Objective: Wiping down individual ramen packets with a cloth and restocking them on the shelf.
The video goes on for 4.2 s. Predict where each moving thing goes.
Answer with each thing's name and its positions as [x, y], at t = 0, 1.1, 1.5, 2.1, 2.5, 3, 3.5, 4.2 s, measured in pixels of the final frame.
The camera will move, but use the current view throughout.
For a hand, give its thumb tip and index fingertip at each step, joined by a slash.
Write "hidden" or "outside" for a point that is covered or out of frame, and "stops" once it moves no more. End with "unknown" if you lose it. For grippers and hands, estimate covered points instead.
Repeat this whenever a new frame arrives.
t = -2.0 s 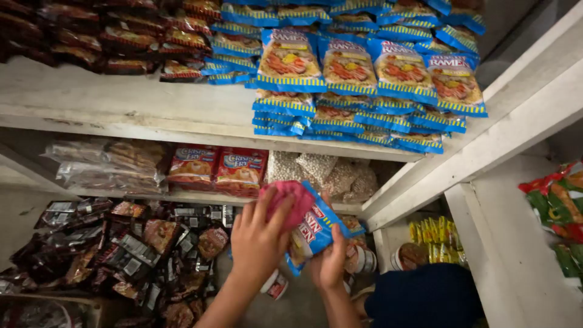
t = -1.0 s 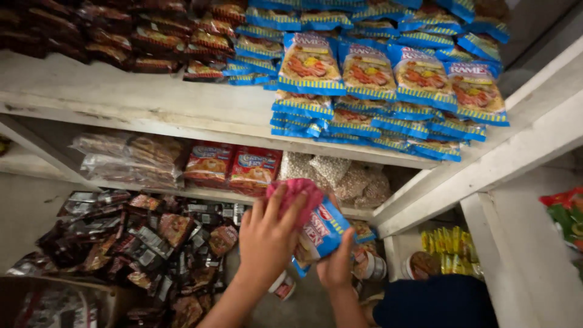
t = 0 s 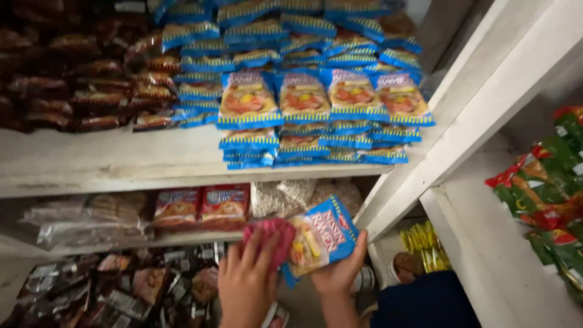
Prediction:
pink cloth: [271, 239] [252, 271] [251, 279] [249, 295] stops
blue Nissin ramen packet: [319, 237] [330, 230] [318, 234] [314, 230] [349, 223] [383, 167] [401, 85] [402, 84]
left hand: [276, 270]/[280, 235] [263, 283]/[259, 262] unknown
right hand: [366, 233]/[336, 216] [375, 208]/[352, 198] [351, 211]/[331, 207] [343, 192]/[340, 188] [360, 200]/[354, 192] [431, 120]/[424, 110] [476, 128]/[480, 105] [401, 130]/[406, 57]

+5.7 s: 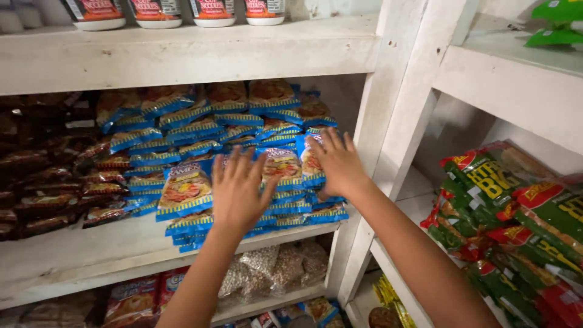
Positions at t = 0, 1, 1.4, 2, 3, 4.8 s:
blue Nissin ramen packet: [316, 157] [327, 163] stops
blue Nissin ramen packet: hidden hidden hidden hidden [318, 315] outside
left hand: [276, 178]/[263, 154] [241, 198]/[216, 164] [261, 214]/[250, 169] [269, 270]/[268, 246] outside outside
right hand: [323, 202]/[309, 139] [294, 194]/[274, 174] [282, 209]/[275, 160] [268, 254]/[266, 233] outside/[311, 326] outside/[278, 317]

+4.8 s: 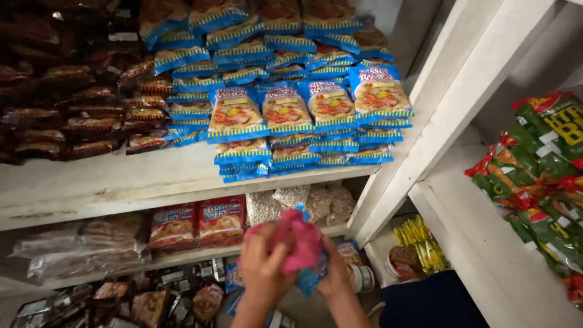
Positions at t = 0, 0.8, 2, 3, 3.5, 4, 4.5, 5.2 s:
pink cloth: [291, 241] [279, 260] [304, 248] [281, 245] [279, 246] [290, 264] [296, 268] [299, 264]
blue Nissin ramen packet: [310, 255] [312, 262] [327, 259] [316, 270] [318, 261] [332, 239] [329, 238] [310, 242]
left hand: [300, 258]/[291, 244] [285, 255]/[278, 240] [308, 274]/[321, 250] [288, 268]/[297, 242] [292, 272]/[300, 246] [303, 287]/[316, 267] [308, 293]/[321, 274] [308, 282]/[320, 262]
right hand: [318, 242]/[309, 231] [330, 250]/[333, 229] [339, 235]/[314, 232] [327, 245]/[307, 239] [328, 239]/[307, 235] [346, 216]/[311, 218] [347, 217]/[306, 218] [325, 226]/[293, 232]

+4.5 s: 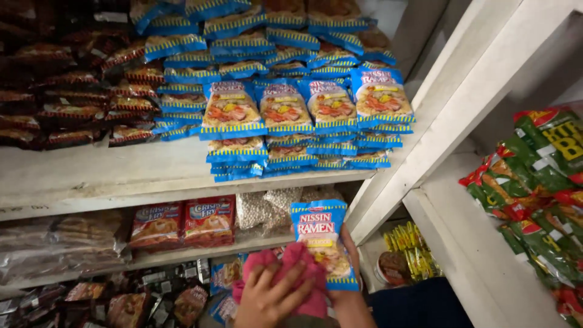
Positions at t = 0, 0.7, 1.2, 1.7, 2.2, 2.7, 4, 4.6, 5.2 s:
pink cloth: [290, 276] [294, 271] [298, 271] [309, 282] [308, 282] [312, 281] [282, 253] [280, 281] [258, 280]
blue Nissin ramen packet: [323, 244] [303, 248] [304, 250] [301, 249] [297, 248] [303, 249] [314, 268] [308, 260] [282, 247]
left hand: [301, 302]/[315, 282] [302, 291]/[314, 270] [300, 292]/[315, 275] [316, 306]/[332, 286] [313, 298]/[329, 277] [310, 299]/[325, 276] [286, 274]/[295, 253] [298, 269]/[281, 247] [261, 251]/[274, 241]
right hand: [342, 223]/[300, 222] [319, 231]/[286, 237] [318, 235]/[290, 240] [322, 238]/[299, 237] [320, 236]/[301, 241] [323, 235]/[299, 236] [326, 242]/[300, 241] [310, 249]/[326, 223] [341, 269]/[350, 239]

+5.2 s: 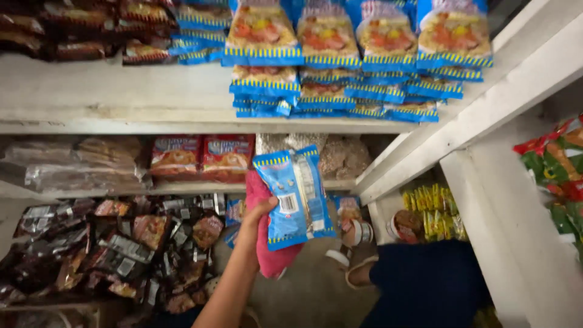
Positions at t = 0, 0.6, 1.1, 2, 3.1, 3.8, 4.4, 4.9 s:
pink cloth: [266, 228] [268, 227] [296, 206] [293, 205] [298, 217] [322, 246] [316, 238] [314, 240]
blue Nissin ramen packet: [293, 198] [301, 199] [307, 199] [322, 226] [321, 222] [319, 203] [327, 200] [309, 202]
left hand: [271, 200]/[285, 189] [278, 200]/[288, 185] [308, 227]/[292, 197] [297, 226]/[309, 198] [304, 231]/[321, 214] [338, 269]/[359, 252] [327, 258]/[347, 245] [325, 260]/[345, 247]
right hand: [359, 232]/[373, 202] [329, 190]/[311, 186] [337, 189]/[313, 188] [334, 206]/[316, 201] [336, 207]/[318, 203] [349, 205]/[325, 203] [352, 199]/[326, 195] [329, 207]/[300, 213]

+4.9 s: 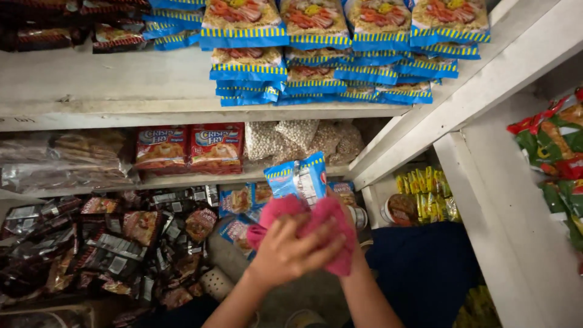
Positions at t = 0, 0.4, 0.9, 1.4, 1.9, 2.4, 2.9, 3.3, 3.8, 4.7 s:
pink cloth: [308, 230] [275, 202] [274, 202] [285, 210] [293, 216] [290, 210] [298, 219] [258, 212] [265, 236] [302, 207]
blue Nissin ramen packet: [302, 191] [314, 219] [317, 217] [314, 211] [311, 199] [313, 208] [301, 198] [309, 205] [300, 205] [299, 190]
left hand: [319, 249]/[340, 236] [288, 221]/[302, 203] [289, 217]/[301, 200] [297, 225]/[310, 206] [304, 234]/[318, 215] [300, 231]/[315, 215] [307, 235]/[321, 219] [256, 190]/[256, 184] [280, 206]/[283, 187] [301, 229]/[313, 208]
right hand: [323, 195]/[293, 203] [324, 194]/[302, 188] [326, 195]/[306, 190] [327, 192]/[304, 189] [330, 192]/[307, 191] [326, 195]/[304, 194] [323, 199]/[313, 195] [323, 193]/[309, 184] [302, 215]/[329, 168] [306, 219]/[308, 200]

